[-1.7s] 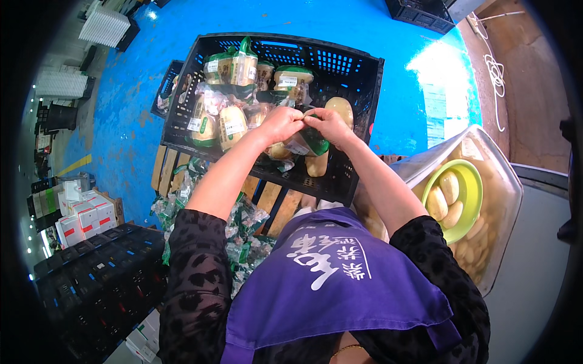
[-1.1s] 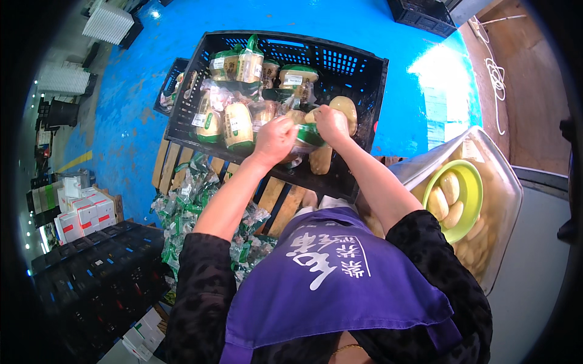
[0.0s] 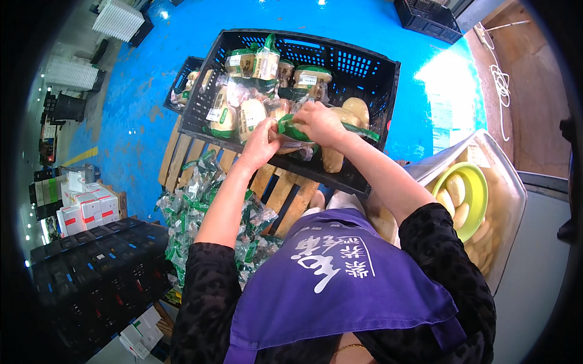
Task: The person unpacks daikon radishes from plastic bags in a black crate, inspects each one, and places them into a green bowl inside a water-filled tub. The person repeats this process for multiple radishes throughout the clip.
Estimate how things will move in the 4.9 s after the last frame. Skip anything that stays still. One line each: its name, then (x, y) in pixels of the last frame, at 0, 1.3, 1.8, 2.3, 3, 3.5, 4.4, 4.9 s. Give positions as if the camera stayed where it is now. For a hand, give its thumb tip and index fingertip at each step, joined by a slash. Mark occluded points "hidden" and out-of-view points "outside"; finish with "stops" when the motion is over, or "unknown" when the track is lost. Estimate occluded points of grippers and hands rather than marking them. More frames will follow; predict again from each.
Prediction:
clear and green plastic bag: (295, 136) (303, 128) (298, 128) (309, 130) (314, 135) (313, 145) (301, 139) (308, 138)
medium oblong pale radish: hidden (305, 119) (303, 118) (309, 118) (316, 110) (310, 120) (300, 137) (308, 135)
short oval pale radish: hidden (293, 140) (287, 137) (312, 140) hidden hidden hidden hidden
left hand: (280, 140)/(279, 127) (284, 155)/(279, 134) (276, 142)/(270, 135) (303, 101)/(323, 78) (316, 127)/(313, 126) (311, 130)/(309, 127) (291, 117)/(284, 125) (292, 117)/(296, 116)
right hand: (303, 126)/(295, 119) (323, 137)/(330, 123) (312, 112)/(317, 102) (319, 104)/(310, 100) (321, 115)/(323, 118) (306, 114)/(311, 112) (306, 141)/(310, 126) (316, 134)/(319, 114)

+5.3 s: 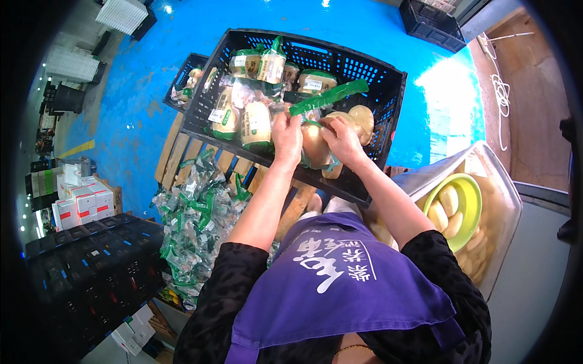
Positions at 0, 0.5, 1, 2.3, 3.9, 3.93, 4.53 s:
clear and green plastic bag: (314, 146) (321, 152) (307, 137) (317, 152) (300, 140) (298, 142) (331, 142)
medium oblong pale radish: (314, 144) (321, 149) (333, 139) (333, 118) (452, 215) (454, 214) hidden
left hand: (299, 114)/(301, 117) (314, 115)/(310, 118) (274, 116)/(281, 118) (312, 105)/(316, 80) (303, 129)/(287, 113) (306, 131)/(291, 116) (320, 131)/(318, 132)
right hand: (322, 130)/(322, 120) (326, 128)/(326, 125) (356, 122)/(357, 122) (366, 101)/(341, 119) (461, 219)/(459, 217) (461, 220)/(458, 218) (427, 144)/(426, 137)

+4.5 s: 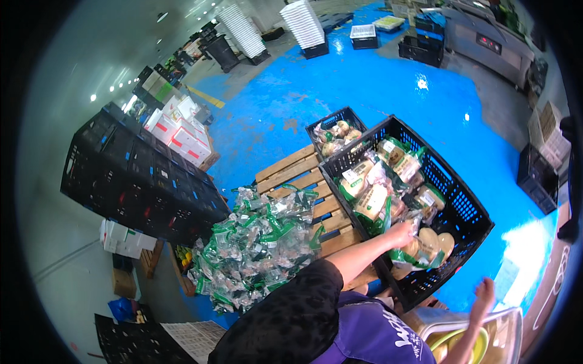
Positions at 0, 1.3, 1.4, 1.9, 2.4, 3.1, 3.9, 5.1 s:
clear and green plastic bag: (414, 250) (419, 257) (419, 257) (419, 257) (403, 245) (243, 188) hidden hidden
short oval pale radish: (410, 247) (444, 237) (442, 237) (429, 234) (450, 228) (429, 239) stops
clear and green plastic bag: hidden hidden hidden hidden (418, 253) (418, 253) (398, 234) (401, 232)
large thick pale radish: hidden hidden hidden hidden (418, 253) (418, 253) (401, 232) (400, 237)
left hand: (411, 237)/(409, 237) (425, 228)/(433, 213) (428, 242)/(440, 218) (430, 235)/(435, 214) (404, 239)/(407, 218) (231, 200)/(224, 196) (300, 212)/(295, 204) (395, 227)/(393, 227)
right hand: (478, 290)/(481, 284) (445, 249)/(452, 226) (451, 248)/(447, 228) (444, 240)/(423, 241) (457, 241)/(441, 233) (410, 241)/(411, 230) (402, 250)/(395, 232) (403, 231)/(406, 226)

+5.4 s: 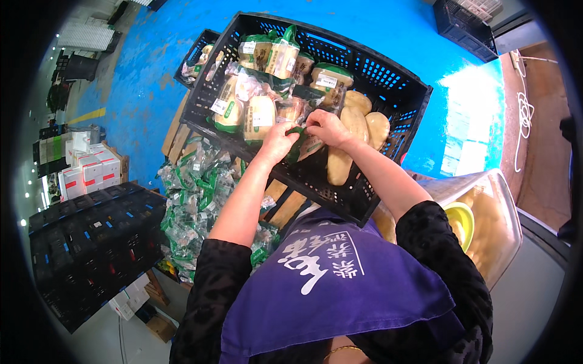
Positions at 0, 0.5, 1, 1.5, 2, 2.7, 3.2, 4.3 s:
clear and green plastic bag: (305, 142) (301, 132) (303, 124) (319, 103) (337, 91) (300, 145) (165, 158) hidden
large thick pale radish: (309, 145) (313, 129) (318, 113) (323, 95) (334, 91) (331, 106) (330, 114) (323, 119)
left hand: (299, 134)/(299, 129) (300, 120)/(300, 124) (294, 97)/(295, 106) (240, 94)/(242, 98) (289, 94)/(291, 94) (315, 121)/(304, 108) (178, 142)/(159, 127) (198, 175)/(193, 166)
right hand: (308, 132)/(309, 127) (308, 130)/(301, 124) (306, 118)/(311, 118) (353, 92)/(357, 98) (378, 91)/(372, 96) (347, 137)/(346, 138) (348, 136)/(355, 121) (338, 127)/(324, 101)

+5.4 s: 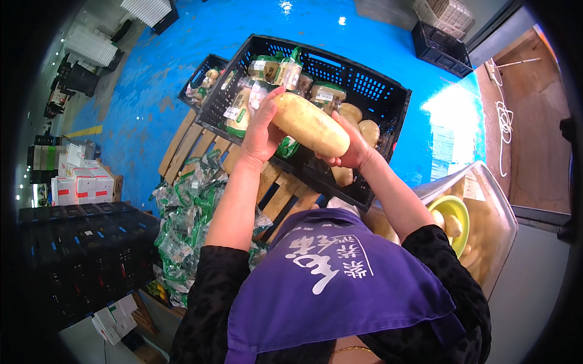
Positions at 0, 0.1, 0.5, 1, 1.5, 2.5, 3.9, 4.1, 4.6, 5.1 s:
large thick pale radish: (310, 125) (308, 126) (303, 127) (307, 130) (312, 129) (300, 135) (347, 117) (359, 116) (449, 196) (439, 239)
left hand: (270, 97)/(285, 91) (269, 98)/(282, 92) (264, 103)/(278, 104) (299, 122)/(284, 101) (275, 104)/(282, 105) (263, 112)/(277, 117) (296, 130)/(292, 131) (298, 144)/(291, 144) (296, 141)/(289, 142) (290, 137)/(284, 136)
right hand: (336, 111)/(309, 130) (338, 109)/(309, 127) (326, 139)/(321, 116) (324, 157)/(325, 117) (344, 129)/(330, 119) (328, 116)/(316, 118) (381, 123)/(353, 121) (390, 130)/(367, 120) (452, 217)/(453, 201) (443, 256)/(437, 240)

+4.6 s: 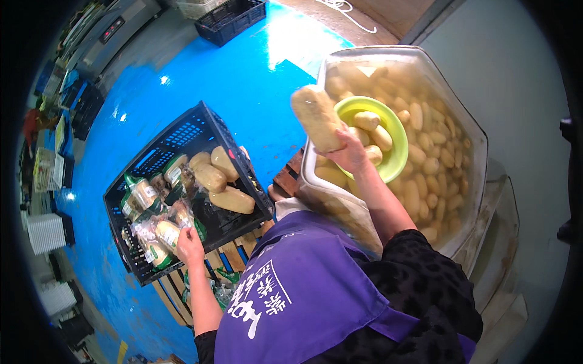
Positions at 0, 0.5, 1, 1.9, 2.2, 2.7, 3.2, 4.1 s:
large thick pale radish: (319, 118) (369, 144) (358, 144) (361, 135) (365, 132) (381, 141) (377, 136) (368, 143)
green plastic bowl: (367, 140) (367, 140) (367, 140) (361, 139) (360, 137) (358, 139) (352, 133) (353, 139)
right hand: (338, 130)/(328, 116) (385, 150)/(366, 146) (381, 139)/(369, 144) (361, 151)/(359, 123) (366, 150)/(378, 127) (377, 142)/(390, 141) (369, 144)/(389, 137) (366, 158)/(384, 145)

